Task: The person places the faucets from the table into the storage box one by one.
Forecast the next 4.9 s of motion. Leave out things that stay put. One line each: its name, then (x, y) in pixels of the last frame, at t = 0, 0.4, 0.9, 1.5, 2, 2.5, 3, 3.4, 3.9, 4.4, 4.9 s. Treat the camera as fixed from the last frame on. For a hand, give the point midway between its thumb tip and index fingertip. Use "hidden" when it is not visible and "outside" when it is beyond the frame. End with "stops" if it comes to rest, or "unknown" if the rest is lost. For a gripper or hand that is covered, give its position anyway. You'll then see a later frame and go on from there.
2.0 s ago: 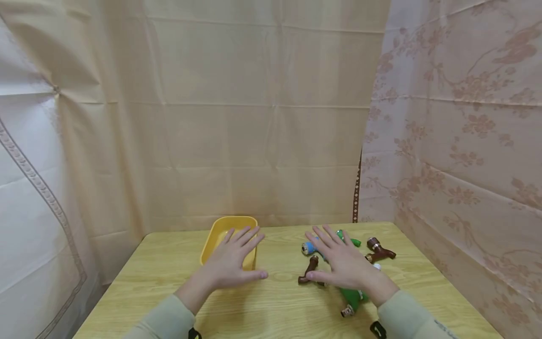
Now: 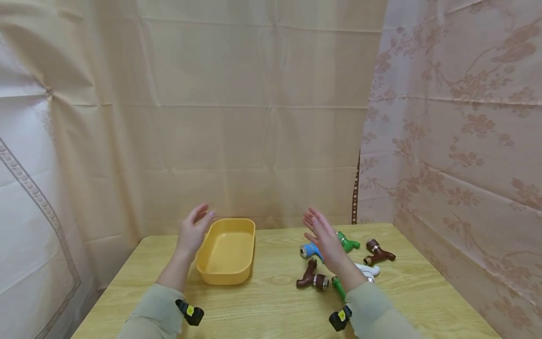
yellow plastic storage box: (227, 250) (227, 250) (227, 250) (227, 250) (228, 250) (232, 253) (238, 258) (242, 261) (245, 267) (249, 272) (254, 278)
left hand: (212, 208) (207, 212) (208, 225) (207, 237) (207, 240) (212, 243) (217, 248) (219, 251) (222, 256) (225, 260) (229, 265)
right hand: (312, 212) (305, 213) (297, 223) (286, 232) (283, 235) (284, 234) (287, 232) (289, 235) (294, 240) (296, 247) (300, 254)

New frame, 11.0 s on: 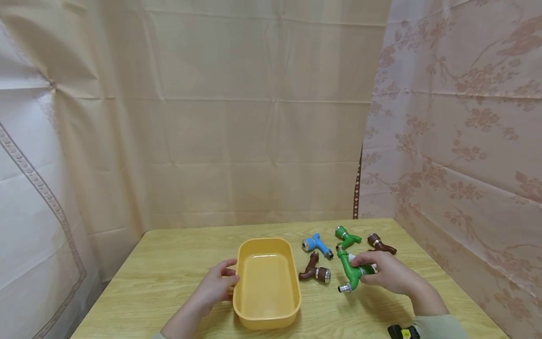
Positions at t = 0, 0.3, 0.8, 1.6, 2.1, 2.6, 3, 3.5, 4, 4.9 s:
green faucet with metal nozzle: (353, 273) (351, 272) (341, 270) (321, 255) (306, 256) (289, 255) (278, 252) (268, 257) (267, 260) (266, 270)
right hand: (354, 273) (353, 273) (343, 270) (324, 256) (310, 256) (291, 255) (281, 252) (272, 256) (270, 259) (274, 243)

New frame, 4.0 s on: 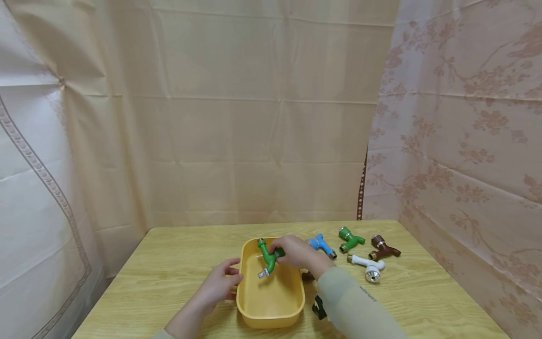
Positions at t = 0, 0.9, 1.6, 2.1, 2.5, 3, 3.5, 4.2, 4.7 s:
right hand: (274, 259) (278, 243) (291, 229) (301, 226) (308, 230) (314, 240) (319, 251) (318, 262) (318, 266)

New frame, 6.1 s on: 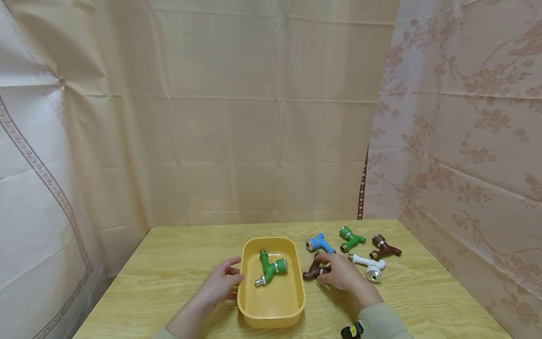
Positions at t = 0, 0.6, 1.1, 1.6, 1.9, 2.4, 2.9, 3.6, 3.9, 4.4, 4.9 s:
brown faucet: (316, 269) (317, 269) (316, 269) (317, 267) (319, 262) (321, 257) (322, 252) (322, 248) (321, 246) (317, 243) (309, 242)
right hand: (316, 270) (317, 272) (319, 273) (320, 269) (322, 265) (323, 258) (325, 254) (325, 251) (324, 249) (320, 245) (312, 245)

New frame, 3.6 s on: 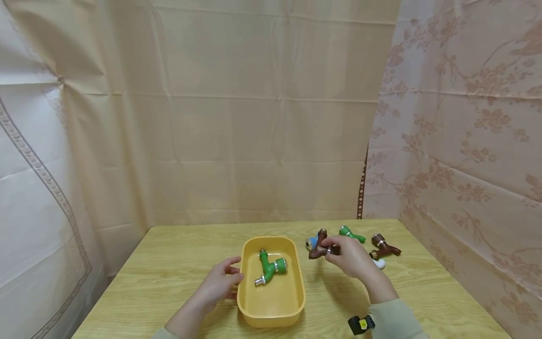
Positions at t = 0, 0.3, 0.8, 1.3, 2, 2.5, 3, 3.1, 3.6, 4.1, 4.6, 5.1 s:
brown faucet: (322, 248) (321, 246) (317, 243) (309, 242) (298, 241) (291, 243) (284, 247) (282, 249) (276, 254) (272, 256) (266, 260) (254, 273)
right hand: (325, 250) (324, 249) (320, 244) (312, 245) (301, 244) (293, 247) (286, 250) (285, 251) (280, 256) (275, 258) (269, 258) (271, 252)

